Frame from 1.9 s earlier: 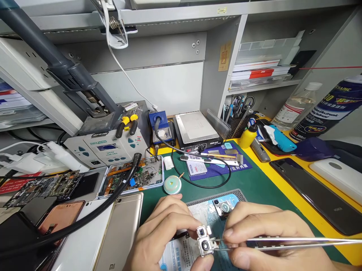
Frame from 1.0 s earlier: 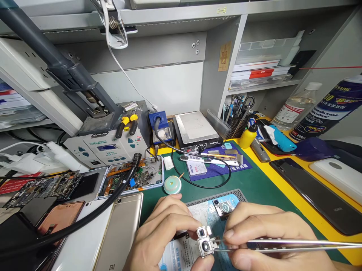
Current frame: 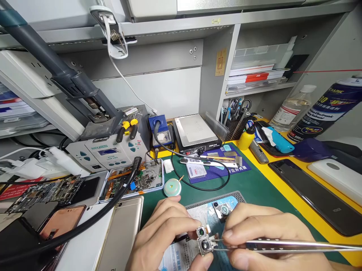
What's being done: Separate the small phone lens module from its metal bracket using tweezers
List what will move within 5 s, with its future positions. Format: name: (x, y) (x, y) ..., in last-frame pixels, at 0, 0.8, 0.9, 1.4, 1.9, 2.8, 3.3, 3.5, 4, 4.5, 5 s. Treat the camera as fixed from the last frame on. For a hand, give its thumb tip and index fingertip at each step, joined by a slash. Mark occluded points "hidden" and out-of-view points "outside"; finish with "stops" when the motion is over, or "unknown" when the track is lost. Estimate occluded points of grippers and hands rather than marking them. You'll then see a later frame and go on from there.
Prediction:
long steel tweezers: (288, 246) (288, 248) (288, 249) (286, 248) (287, 248) (294, 249) (293, 251) (295, 253) (297, 255) (293, 251) (285, 243)
left hand: (197, 247)/(202, 230) (196, 245)/(200, 228) (195, 244)/(200, 227) (195, 239)/(199, 223) (194, 241)/(200, 224) (198, 245)/(201, 229) (196, 246)/(201, 229) (196, 247)/(200, 230) (197, 247)/(203, 231) (198, 249)/(204, 231) (199, 246)/(204, 227)
right hand: (230, 258)/(222, 248) (229, 257)/(223, 251) (228, 255)/(222, 252) (228, 254)/(222, 248) (227, 252)/(220, 247) (227, 250)/(222, 246) (228, 256)/(222, 253) (229, 254)/(223, 252) (228, 259)/(224, 255) (227, 258)/(223, 253) (223, 249)/(220, 245)

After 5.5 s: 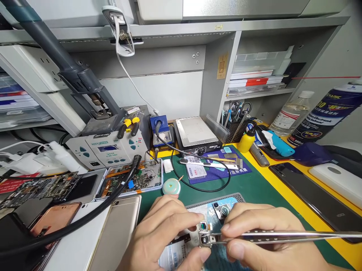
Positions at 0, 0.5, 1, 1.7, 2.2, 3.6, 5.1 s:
long steel tweezers: (286, 237) (288, 235) (283, 234) (279, 229) (281, 229) stops
left hand: (198, 246)/(204, 225) (195, 241)/(204, 221) (197, 243)/(204, 219) (197, 247)/(208, 221) (214, 267)/(208, 227) unknown

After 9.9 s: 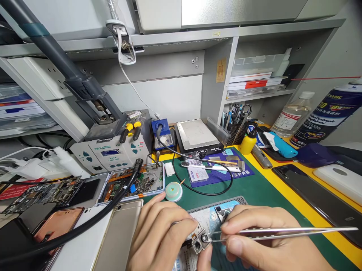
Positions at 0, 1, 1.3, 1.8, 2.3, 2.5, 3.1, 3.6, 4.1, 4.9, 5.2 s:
dual-lens phone camera module in metal bracket: (200, 240) (199, 240) (199, 240) (201, 239) (201, 233) stops
left hand: (191, 233)/(198, 230) (191, 235)/(200, 230) (192, 236)/(201, 229) (201, 242)/(207, 228) (192, 233)/(192, 229) (194, 235)/(199, 228) (192, 231)/(201, 224) (191, 233)/(201, 225) (191, 239)/(198, 228) (192, 238)/(199, 225) (190, 235)/(200, 225)

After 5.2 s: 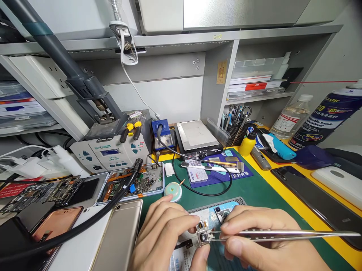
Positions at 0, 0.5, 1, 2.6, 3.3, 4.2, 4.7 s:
long steel tweezers: (285, 235) (285, 236) (285, 236) (293, 246) (289, 244) stops
right hand: (222, 242)/(217, 237) (221, 243)/(217, 238) (222, 243)/(218, 239) (226, 243)/(223, 241) (223, 241)/(221, 238) (225, 242)/(223, 236) (227, 245)/(226, 242)

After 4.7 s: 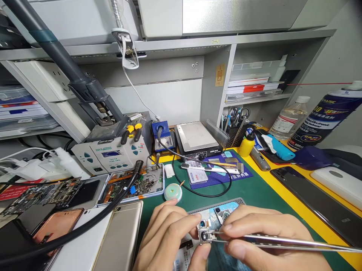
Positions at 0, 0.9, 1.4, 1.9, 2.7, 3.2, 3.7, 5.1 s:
left hand: (197, 231)/(203, 219) (199, 233)/(202, 218) (196, 231)/(203, 218) (197, 233)/(202, 220) (193, 235)/(202, 221) (193, 239)/(201, 222) stops

